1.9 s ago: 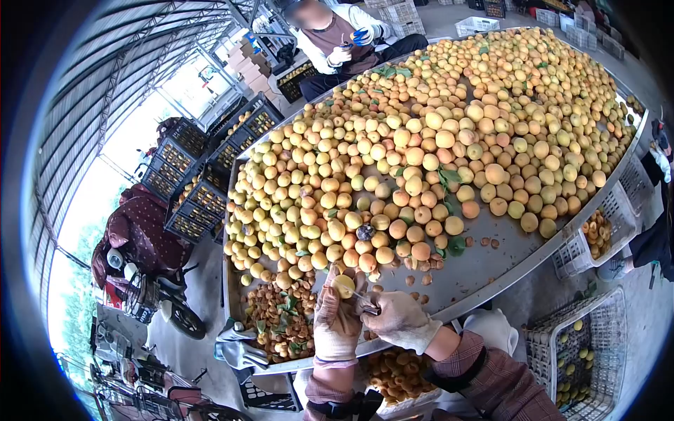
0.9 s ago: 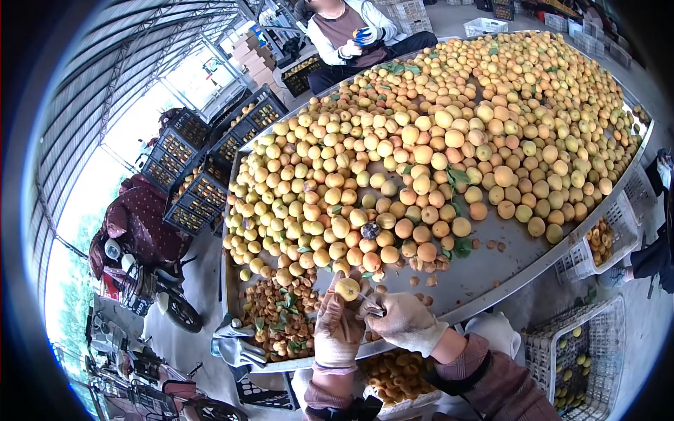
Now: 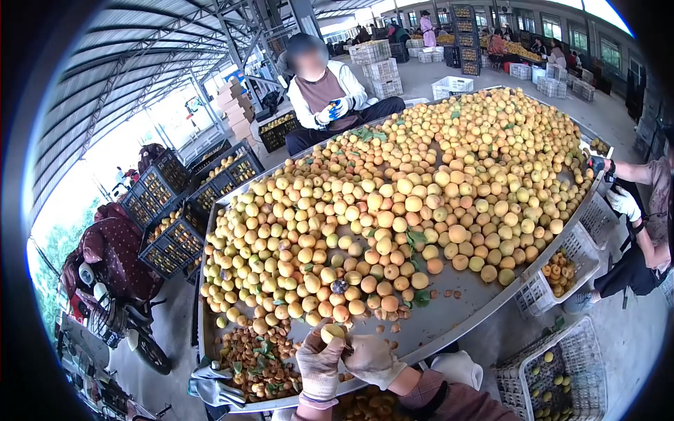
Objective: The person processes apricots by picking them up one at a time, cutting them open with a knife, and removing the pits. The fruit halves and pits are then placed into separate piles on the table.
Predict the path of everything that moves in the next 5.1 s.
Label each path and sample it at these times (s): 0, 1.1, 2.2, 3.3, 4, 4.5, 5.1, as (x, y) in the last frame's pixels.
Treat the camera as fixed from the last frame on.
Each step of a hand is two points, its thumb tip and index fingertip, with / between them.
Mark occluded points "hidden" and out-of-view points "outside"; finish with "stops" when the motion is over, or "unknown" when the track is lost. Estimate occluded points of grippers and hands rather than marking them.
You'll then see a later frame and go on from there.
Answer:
red-handled knife with curved blade: (348, 346) (274, 391) (332, 356) (349, 350) (385, 322) (385, 296) (363, 301)
yellow apricot: (333, 335) (248, 370) (319, 343) (304, 332) (362, 357) (353, 351) (332, 332)
left hand: (341, 341)/(331, 321) (239, 372)/(248, 362) (327, 351)/(322, 330) (284, 331)/(302, 319) (349, 347)/(363, 347) (339, 336)/(353, 341) (323, 331)/(326, 321)
right hand: (340, 352)/(339, 343) (213, 73)/(249, 28) (323, 372)/(319, 363) (346, 355)/(338, 352) (358, 325)/(351, 321) (367, 306)/(354, 302) (344, 305)/(341, 306)

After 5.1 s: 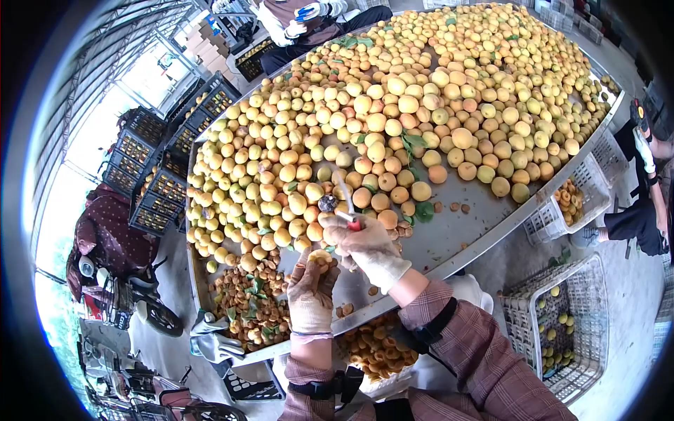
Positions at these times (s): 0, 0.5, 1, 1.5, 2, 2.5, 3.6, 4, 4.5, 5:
red-handled knife with curved blade: (353, 219) (325, 253) (331, 244) (327, 257) (384, 198) (379, 200) (374, 217) (326, 259) (323, 284) (332, 279)
yellow apricot: (320, 261) (321, 266) (311, 271) (304, 266) hidden hidden hidden hidden hidden hidden
dark moldy apricot: (327, 203) (327, 203) (327, 203) (327, 203) (327, 203) (293, 227) hidden hidden hidden hidden
orange-yellow apricot: hidden hidden hidden hidden hidden hidden (308, 245) (301, 261) (295, 270) (301, 269)
left hand: (309, 262)/(312, 248) (324, 276)/(312, 252) (303, 275)/(307, 264) (298, 272)/(299, 259) (321, 232)/(314, 215) (278, 231)/(286, 213) (312, 250)/(303, 237) (285, 266)/(288, 244) (287, 279)/(294, 261) (310, 280)/(293, 255)
right hand: (329, 226)/(326, 228) (316, 269)/(333, 264) (330, 257)/(341, 249) (319, 268)/(331, 268) (369, 206)/(374, 188) (357, 208)/(359, 199) (355, 225)/(358, 218) (313, 275)/(321, 268) (321, 296)/(321, 287) (327, 289)/(320, 279)

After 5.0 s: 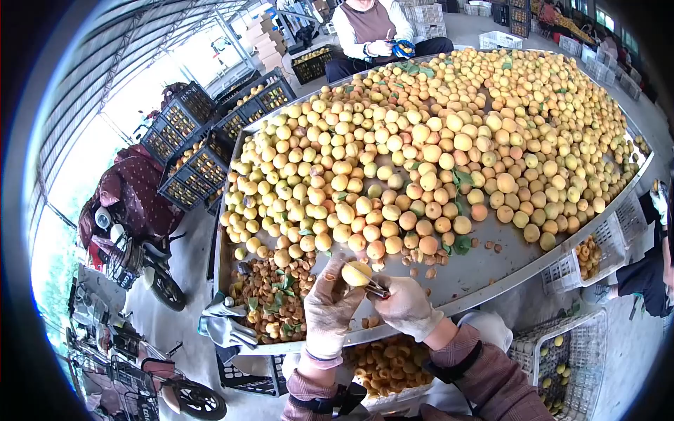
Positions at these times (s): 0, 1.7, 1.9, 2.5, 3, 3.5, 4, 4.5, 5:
red-handled knife with curved blade: (376, 288) (408, 265) (393, 326) (439, 261) (443, 238) (381, 255) (378, 260) (405, 246) (417, 244)
orange-yellow apricot: (356, 274) (358, 280) (330, 276) (389, 303) (387, 292) (358, 256) (359, 264) (366, 319) (410, 366)
left hand: (364, 285)/(350, 260) (346, 282)/(352, 262) (306, 271)/(327, 255) (382, 289)/(394, 283) (378, 267)/(391, 273) (346, 261)/(351, 243) (358, 271)/(351, 250) (369, 314)/(372, 300) (409, 374)/(418, 356)
right hand: (370, 297)/(365, 287) (388, 281)/(379, 273) (386, 346)/(369, 339) (407, 253)/(399, 245) (422, 230)/(416, 226) (365, 258)/(369, 243) (367, 267)/(372, 261) (381, 248)/(381, 250) (393, 245)/(395, 252)

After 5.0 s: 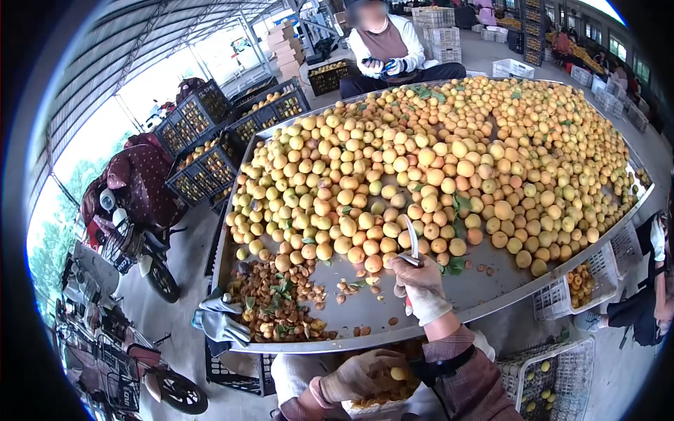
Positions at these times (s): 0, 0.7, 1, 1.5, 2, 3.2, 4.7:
red-handled knife with curved blade: (413, 260) (405, 261) (396, 264) (388, 286) (370, 302) (376, 298) (432, 274)
yellow apricot: (282, 262) (280, 258) (304, 272) (346, 284) (352, 286) (361, 282) (372, 318)
left hand: (395, 380)/(405, 364) (290, 267)/(283, 261) (301, 278)/(303, 261) (336, 288)/(338, 264) (342, 289)/(345, 271) (375, 292)/(364, 263) (366, 298)/(379, 293)
right hand: (391, 258)/(392, 266) (388, 262)/(386, 263) (378, 268)/(376, 267) (373, 293)/(370, 292) (362, 308)/(362, 300) (360, 296)/(357, 287) (410, 268)/(404, 259)

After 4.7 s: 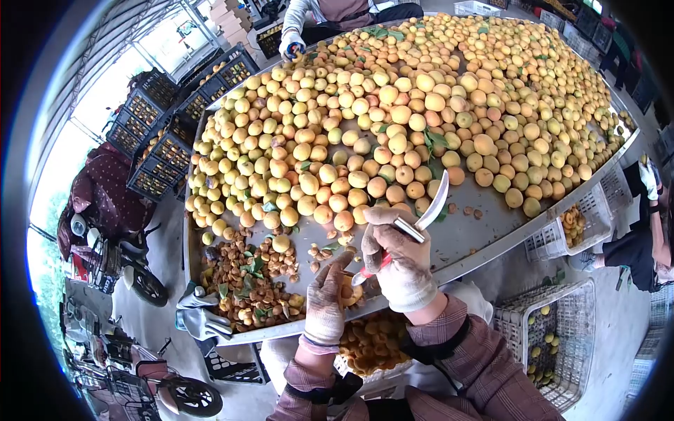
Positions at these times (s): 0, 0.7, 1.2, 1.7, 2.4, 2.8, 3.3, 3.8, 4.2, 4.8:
red-handled knife with curved blade: (412, 230) (406, 208) (363, 211) (374, 220) (330, 278) (331, 278) (344, 274) (356, 246) (365, 240) (409, 222)
yellow apricot: (349, 289) (340, 257) (323, 291) hidden hidden hidden hidden hidden hidden hidden
yellow apricot: (281, 243) (281, 243) (281, 243) (276, 243) (295, 257) (306, 263) (325, 259) (334, 258) (303, 260) (340, 276)
left hand: (336, 268)/(352, 258) (326, 236)/(344, 230) (335, 295)/(333, 274) (284, 245)/(283, 237) (284, 267)/(295, 237) (296, 269)/(298, 239) (343, 272)/(319, 241) (342, 272)/(330, 241) (283, 262)/(298, 239) (324, 270)/(342, 257)
right hand: (381, 226)/(371, 215) (387, 191)/(379, 182) (342, 218)/(341, 214) (355, 227)/(352, 214) (317, 285)/(317, 279) (322, 287)/(327, 279) (326, 279)/(320, 269) (332, 262)/(337, 244) (340, 252)/(330, 247) (379, 214)/(371, 202)

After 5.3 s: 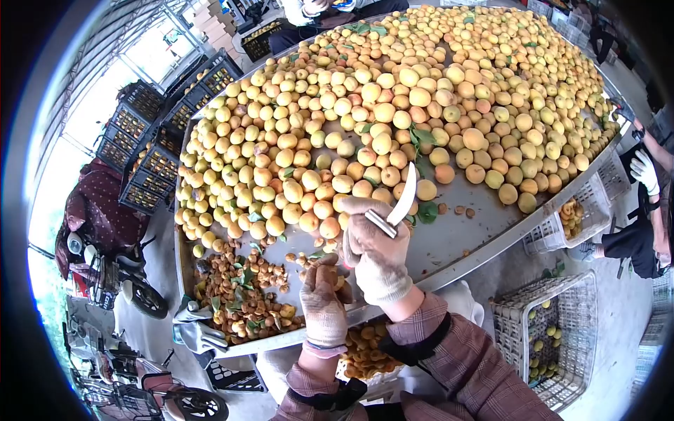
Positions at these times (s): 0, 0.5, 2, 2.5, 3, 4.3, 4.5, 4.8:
red-handled knife with curved blade: (385, 224) (396, 206) (391, 202) (373, 215) (310, 280) (336, 259) (353, 247) (341, 313)
yellow apricot: (335, 280) (335, 264) hidden hidden hidden hidden hidden hidden
yellow apricot: (258, 229) (258, 229) (258, 229) (263, 228) (277, 262) (312, 268) (304, 276) (286, 270)
left hand: (325, 268)/(336, 261) (322, 248)/(335, 246) (316, 329)/(312, 299) (259, 228)/(258, 217) (258, 269)/(273, 246) (322, 281)/(307, 252) (303, 285)/(301, 258) (265, 271)/(279, 250)
right hand: (354, 218)/(345, 203) (370, 195)/(364, 186) (365, 197)/(356, 186) (347, 216)/(338, 208) (300, 287)/(294, 282) (309, 274)/(312, 251) (327, 262)/(320, 257) (327, 337)/(313, 332)

